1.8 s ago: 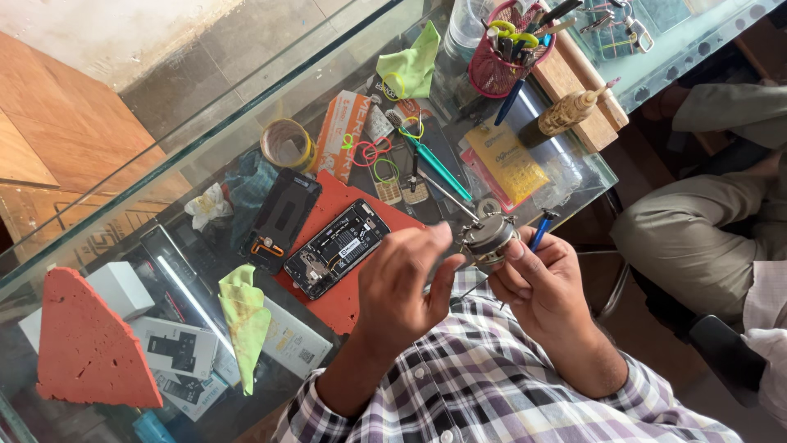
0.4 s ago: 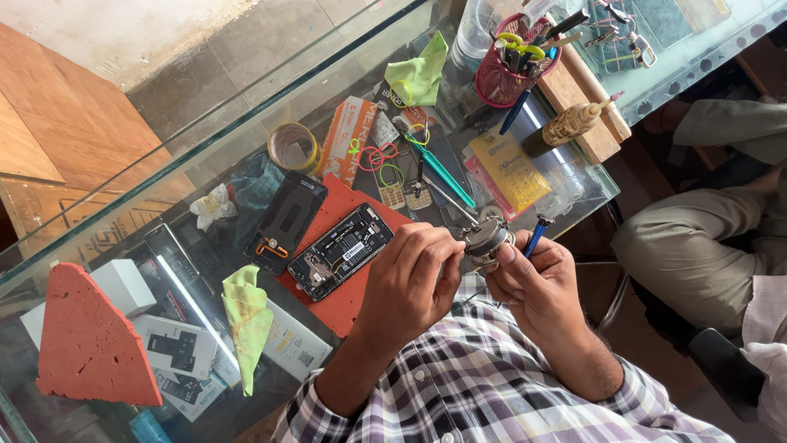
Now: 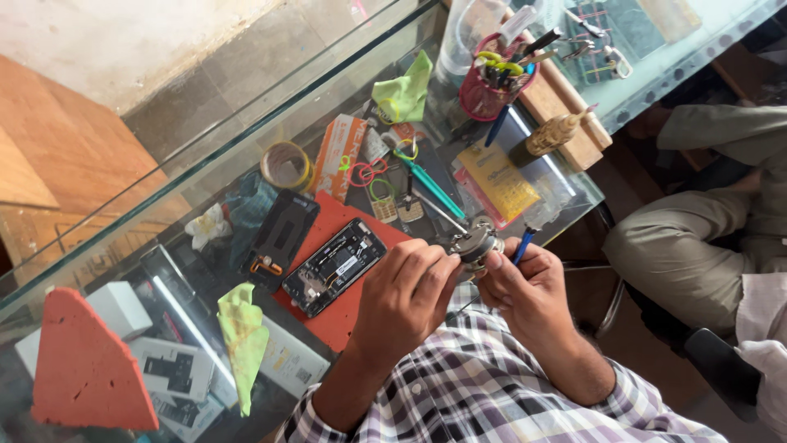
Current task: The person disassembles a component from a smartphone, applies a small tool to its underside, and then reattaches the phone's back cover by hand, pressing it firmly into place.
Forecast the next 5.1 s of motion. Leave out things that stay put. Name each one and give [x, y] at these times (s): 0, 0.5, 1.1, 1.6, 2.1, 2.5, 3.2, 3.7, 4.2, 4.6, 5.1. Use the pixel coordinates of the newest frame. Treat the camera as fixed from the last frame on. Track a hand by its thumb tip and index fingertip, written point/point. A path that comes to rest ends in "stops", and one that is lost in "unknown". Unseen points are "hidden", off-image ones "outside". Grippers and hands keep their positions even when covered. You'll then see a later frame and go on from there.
blue precision screwdriver: [521, 251] [505, 231] [495, 130] [389, 284] [345, 346] [335, 353] [325, 354] [260, 294] [259, 294] [255, 294] [251, 294]
round metal magnetic screw holder: [473, 244] [491, 223] [497, 136] [487, 141] stops
left hand: [456, 272]/[453, 256] [438, 276]/[424, 274] [336, 323]/[312, 321] [328, 341]/[299, 343] [334, 344]/[305, 345] [339, 347]/[308, 344] [331, 340]/[300, 339] [278, 305]/[247, 298] [282, 307]/[250, 296] [284, 311]/[252, 300] [312, 317]/[247, 298]
right hand: [496, 259]/[493, 269] [480, 235]/[494, 236] [501, 158]/[509, 142] [391, 288]/[395, 261] [352, 354]/[361, 336] [345, 361]/[334, 350] [343, 349]/[323, 361] [286, 286]/[258, 285] [288, 286]/[259, 285] [287, 290]/[253, 296] [267, 292]/[254, 281]

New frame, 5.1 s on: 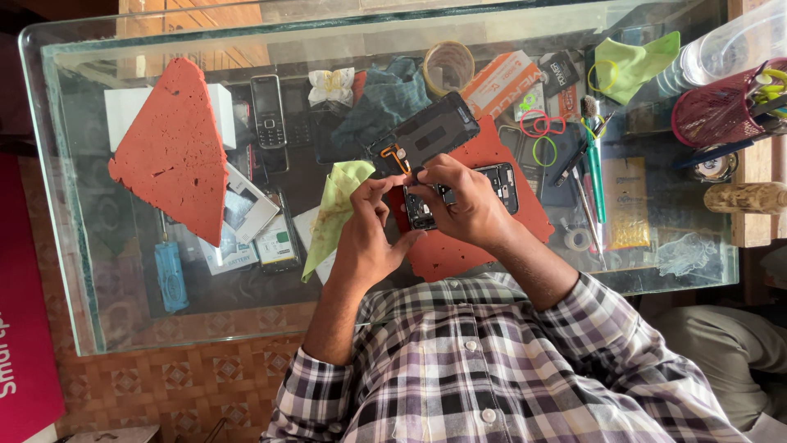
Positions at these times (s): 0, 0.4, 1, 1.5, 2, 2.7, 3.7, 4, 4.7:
opened black smartphone: [462, 197] [462, 197] [462, 197] [462, 197] [462, 197] [462, 197] [460, 212] [452, 213] [439, 215]
blue precision screwdriver: [418, 180] [417, 184] [414, 185] [413, 186] [412, 185] [417, 186] [639, 180] stops
left hand: [426, 234]/[385, 181] [410, 217]/[381, 183] [405, 204]/[372, 166] [405, 205]/[370, 168] [398, 194]/[369, 169] [397, 196]/[373, 173] [440, 247]/[437, 195] [439, 244]/[424, 203] [430, 222]/[418, 194]
right hand: [412, 186]/[423, 169] [406, 196]/[423, 166] [408, 199]/[420, 173] [405, 204]/[421, 174] [405, 194]/[420, 171] [410, 196]/[428, 173] [502, 244]/[508, 204] [483, 233]/[463, 206] [476, 226]/[470, 206]

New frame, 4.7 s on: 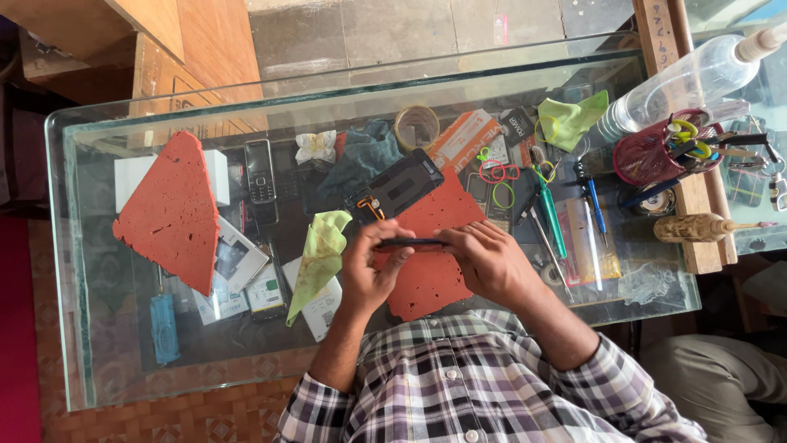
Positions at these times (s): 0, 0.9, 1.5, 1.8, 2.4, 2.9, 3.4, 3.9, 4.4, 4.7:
opened black smartphone: [418, 242] [415, 267] [421, 270] [418, 271] [420, 270] [421, 269] [414, 269] [424, 260] [443, 242] [453, 242]
teal toothbrush: [550, 213] [550, 213] [550, 213] [550, 213] [550, 213] [550, 213] [550, 213] [550, 213] [550, 213] [549, 192]
left hand: [408, 249]/[397, 225] [347, 232]/[399, 218] [354, 232]/[404, 218] [350, 232]/[399, 218] [354, 234]/[404, 217] [355, 233]/[405, 216] [348, 234]/[397, 219] [346, 237]/[394, 229] [438, 274]/[435, 248] [437, 273]/[437, 249]
right hand: [451, 251]/[442, 233] [442, 270]/[434, 239] [448, 270]/[432, 233] [446, 274]/[429, 232] [439, 263]/[431, 231] [449, 257]/[434, 232] [456, 266]/[443, 249] [445, 276]/[444, 260] [471, 281]/[457, 262] [552, 207]/[566, 188]

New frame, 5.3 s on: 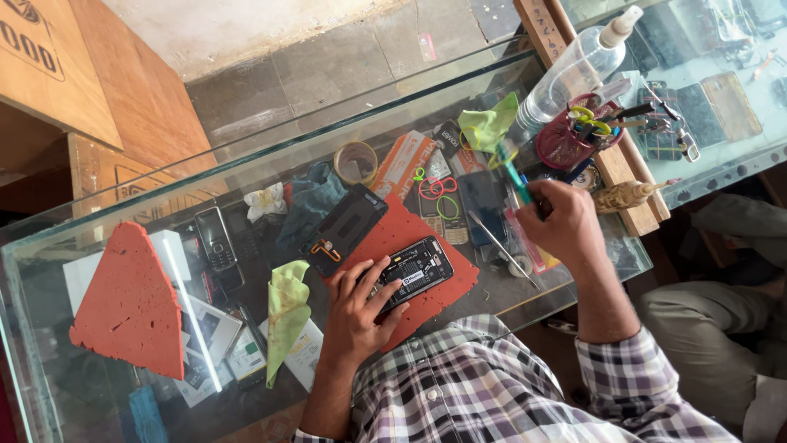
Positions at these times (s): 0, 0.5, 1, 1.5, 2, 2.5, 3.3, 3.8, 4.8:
opened black smartphone: [406, 273] [406, 273] [406, 273] [406, 273] [406, 273] [401, 271] [407, 268] [433, 266] [380, 244]
teal toothbrush: [520, 185] [473, 229] [459, 263] [527, 235] [706, 135] [632, 124] [624, 131] stops
thin silver metal blade tool: [503, 249] [503, 249] [503, 249] [503, 249] [503, 249] [503, 249] [505, 237] [473, 225] [488, 154]
yellow rubber band: [507, 158] [457, 222] [429, 251] [444, 239] [483, 230] [483, 230] [502, 227] [512, 221] [512, 221]
light green cloth: [488, 124] [488, 124] [488, 124] [488, 124] [488, 124] [488, 124] [488, 124] [488, 124] [469, 142]
left hand: [406, 303]/[397, 282] [417, 292]/[400, 270] [413, 252]/[408, 243] [450, 246]/[451, 237] [447, 288]/[431, 245] [422, 295]/[403, 246] [429, 284]/[395, 231] [461, 287]/[425, 229] [408, 258]/[361, 206]
right hand: [528, 203]/[531, 187] [489, 242]/[478, 228] [484, 280]/[473, 259] [530, 265]/[518, 254] [713, 149]/[748, 134] [622, 137]/[634, 139] [509, 254]/[518, 248] [462, 239]/[457, 241] [475, 172]/[488, 161]

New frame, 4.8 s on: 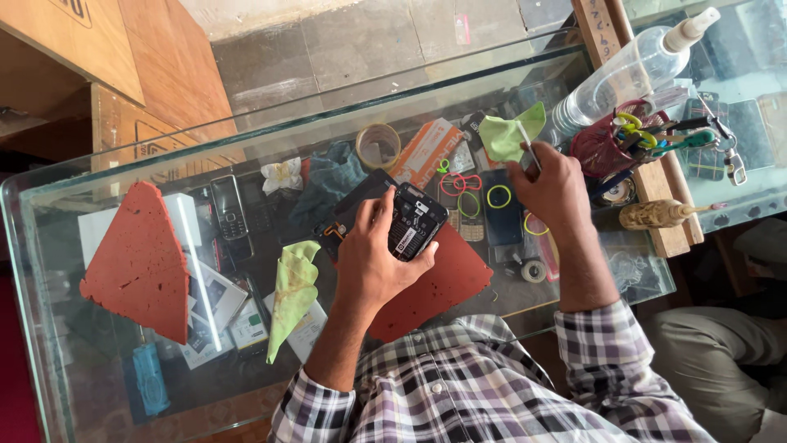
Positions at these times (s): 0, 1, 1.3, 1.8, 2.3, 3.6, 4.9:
opened black smartphone: [408, 226] [475, 157] stops
black phone back cover with orange cable: [357, 212] [357, 212] [357, 212] [357, 212] [375, 205] [378, 264] [377, 257]
thin silver metal blade tool: [530, 148] [602, 195] [604, 199] [582, 221] [510, 289] [426, 294] [387, 283]
light green cloth: [509, 133] hidden hidden hidden [495, 121] stops
left hand: [434, 245]/[392, 186] [499, 182]/[490, 117] [498, 181]/[490, 121] [499, 176]/[475, 109] [394, 230]/[356, 193] [394, 269]/[344, 232] [403, 268]/[383, 237]
right hand: [511, 166]/[526, 155] [552, 222]/[562, 201] [546, 224]/[555, 208] [547, 236]/[537, 232] [491, 272]/[492, 265] [448, 293]/[457, 282] [434, 308]/[415, 268]

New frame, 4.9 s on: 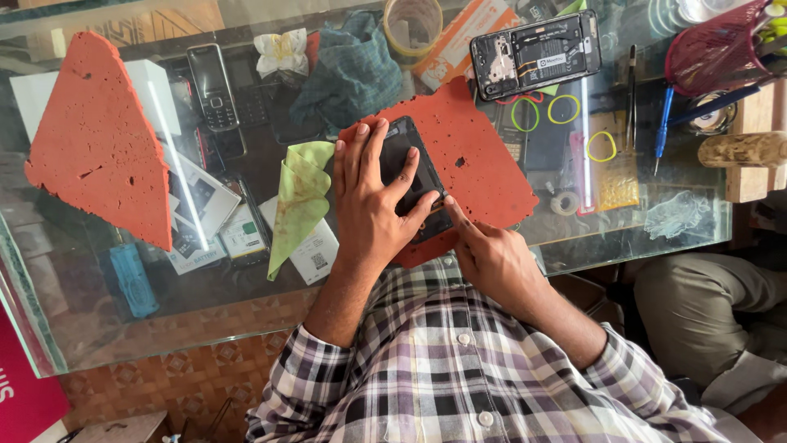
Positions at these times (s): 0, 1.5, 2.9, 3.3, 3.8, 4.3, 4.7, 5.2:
right hand: [463, 244]/[449, 196] [461, 230]/[445, 186] [464, 232]/[447, 189] [461, 228]/[445, 185] [458, 227]/[443, 187] [458, 229]/[446, 187] [456, 223]/[441, 184] [455, 224]/[441, 186]

